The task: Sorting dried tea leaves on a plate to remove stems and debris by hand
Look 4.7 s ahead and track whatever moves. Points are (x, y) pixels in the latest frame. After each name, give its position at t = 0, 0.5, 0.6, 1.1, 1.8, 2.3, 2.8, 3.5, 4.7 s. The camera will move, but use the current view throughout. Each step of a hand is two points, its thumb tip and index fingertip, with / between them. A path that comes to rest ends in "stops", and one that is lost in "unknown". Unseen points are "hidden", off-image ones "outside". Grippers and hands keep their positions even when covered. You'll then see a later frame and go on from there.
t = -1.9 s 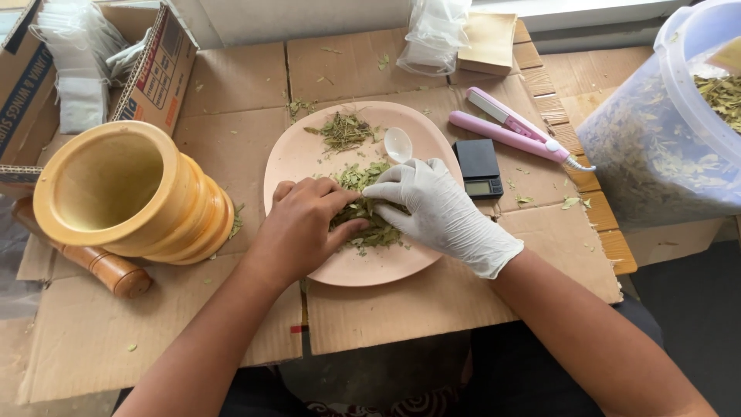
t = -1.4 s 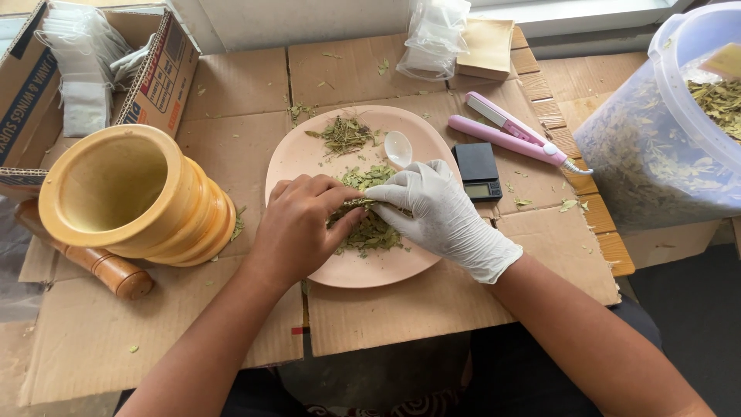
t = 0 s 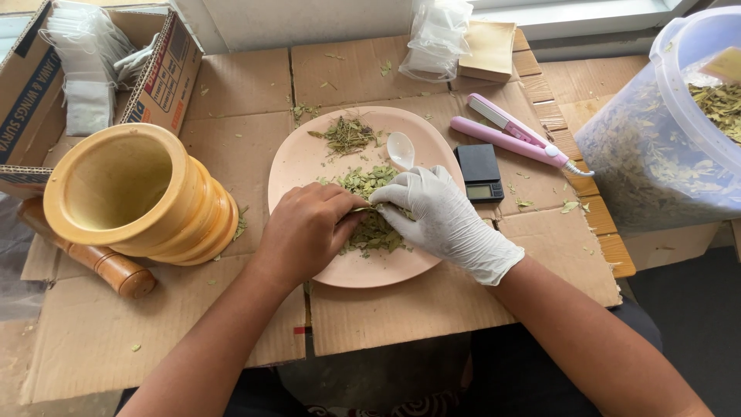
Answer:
left hand: (359, 215)/(363, 203) (350, 211)/(358, 190) (354, 211)/(356, 188) (338, 241)/(332, 204) (334, 227)/(342, 207) (364, 217)/(362, 194) (352, 205)/(351, 198) (348, 190)/(346, 189) (339, 224)/(342, 197)
right hand: (381, 207)/(371, 203) (389, 196)/(374, 190) (390, 194)/(374, 185) (417, 227)/(403, 200) (413, 189)/(411, 183) (386, 208)/(369, 179) (384, 221)/(374, 189) (376, 185)/(371, 185) (406, 239)/(406, 228)

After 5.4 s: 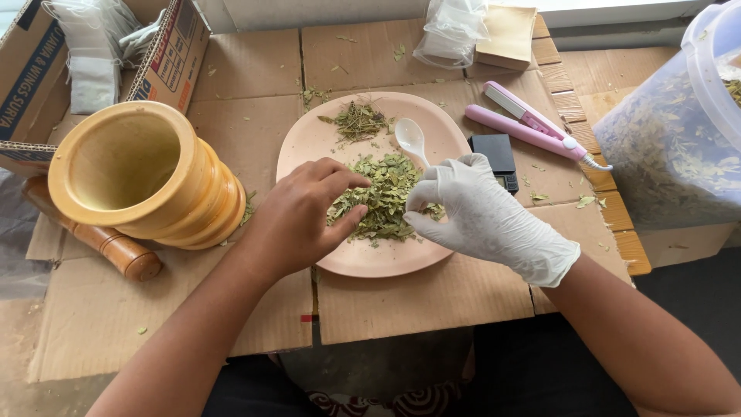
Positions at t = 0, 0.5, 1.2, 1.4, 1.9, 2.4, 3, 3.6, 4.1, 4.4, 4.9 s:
left hand: (359, 209)/(367, 185) (383, 212)/(388, 203) (347, 187)/(349, 179) (341, 185)/(348, 176) (337, 213)/(343, 193) (344, 216)/(344, 206) (344, 199)/(359, 178) (350, 199)/(361, 174) (361, 198)/(366, 176) (367, 198)/(369, 178) (371, 195)/(371, 190)
right hand: (409, 220)/(422, 218) (402, 205)/(402, 204) (390, 117)/(391, 120) (372, 109)/(372, 101) (412, 184)/(402, 161) (411, 181)/(411, 178) (406, 189)/(369, 181) (404, 189)/(379, 185) (395, 184)/(384, 183) (391, 181)/(381, 170) (386, 188)/(376, 175)

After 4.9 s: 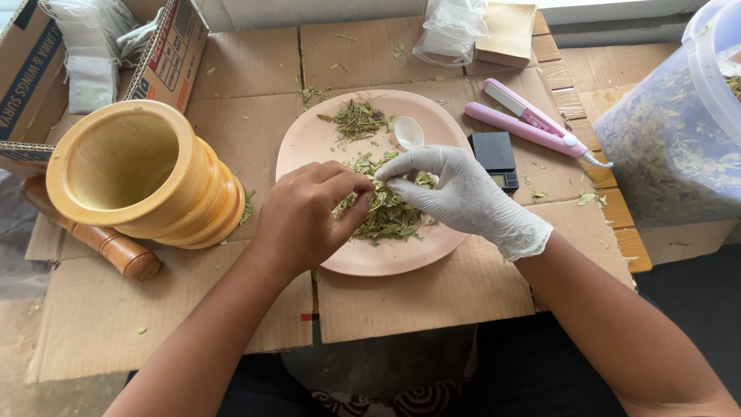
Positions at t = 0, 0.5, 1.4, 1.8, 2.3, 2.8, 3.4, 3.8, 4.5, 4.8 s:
left hand: (369, 194)/(370, 189) (360, 187)/(364, 186) (354, 176)/(359, 152) (345, 180)/(350, 170) (353, 192)/(357, 177) (353, 191)/(358, 176) (364, 188)/(369, 171) (373, 193)/(378, 187) (370, 184)/(371, 183) (367, 183)/(366, 183)
right hand: (385, 187)/(374, 174) (381, 191)/(374, 184) (385, 165)/(380, 163) (377, 123)/(379, 122) (402, 141)/(389, 151) (410, 154)/(417, 157) (399, 173)/(408, 173) (389, 192)/(393, 192) (381, 187)/(377, 182) (382, 182)/(377, 181)

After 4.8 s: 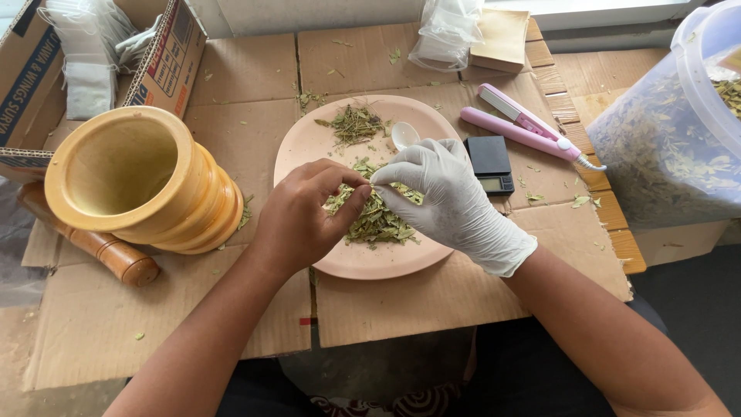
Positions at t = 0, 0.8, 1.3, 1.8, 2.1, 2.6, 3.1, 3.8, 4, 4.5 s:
left hand: (364, 187)/(364, 187) (361, 207)/(351, 192) (351, 212)/(348, 191) (347, 205)/(351, 197) (352, 212)/(356, 198) (367, 204)/(367, 194) (357, 184)/(356, 183) stops
right hand: (379, 185)/(374, 185) (362, 109)/(365, 121) (379, 176)/(351, 173) (393, 182)/(372, 179) (379, 210)/(375, 200) (380, 197)/(380, 198) (370, 197)/(368, 193) (376, 192)/(374, 193) (380, 190)/(386, 194) (379, 183)/(375, 180)

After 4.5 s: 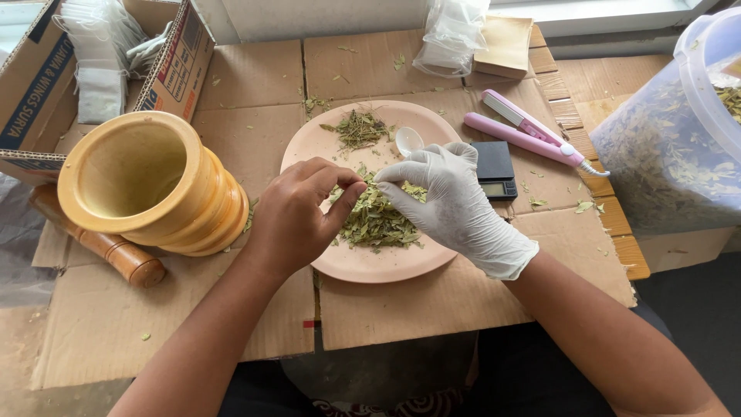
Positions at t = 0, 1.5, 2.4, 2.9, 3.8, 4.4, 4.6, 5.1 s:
left hand: (359, 184)/(357, 186) (367, 212)/(363, 187) (355, 208)/(364, 191) (349, 212)/(359, 164) (357, 225)/(372, 196) (377, 208)/(377, 198) (371, 208)/(378, 193) (369, 206)/(377, 192)
right hand: (382, 188)/(378, 185) (371, 137)/(369, 135) (407, 198)/(392, 189) (389, 236)/(375, 204) (396, 204)/(389, 201) (392, 205)/(380, 195) (392, 205)/(379, 195) (388, 210)/(376, 197)

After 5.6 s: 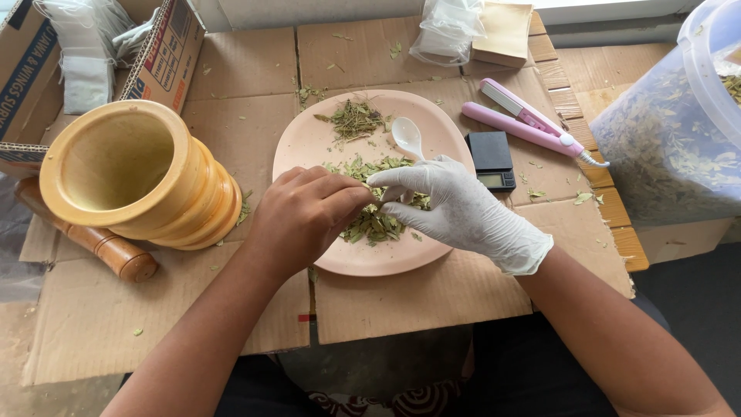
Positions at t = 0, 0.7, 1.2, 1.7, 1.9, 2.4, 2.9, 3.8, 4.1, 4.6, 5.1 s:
left hand: (360, 197)/(368, 198) (359, 191)/(361, 189) (363, 192)/(364, 186) (345, 181)/(342, 177) (344, 187)/(346, 179) (334, 226)/(334, 195) (341, 206)/(347, 192) (334, 192)/(350, 178) (343, 194)/(348, 196) (349, 205)/(354, 187) (379, 206)/(378, 194)
right hand: (383, 207)/(367, 185) (379, 194)/(375, 187) (380, 192)/(376, 189) (378, 144)/(369, 142) (369, 114)/(363, 111) (376, 201)/(361, 185) (393, 185)/(383, 178) (380, 216)/(377, 209) (382, 212)/(378, 208) (385, 203)/(380, 201) (383, 199)/(379, 200)

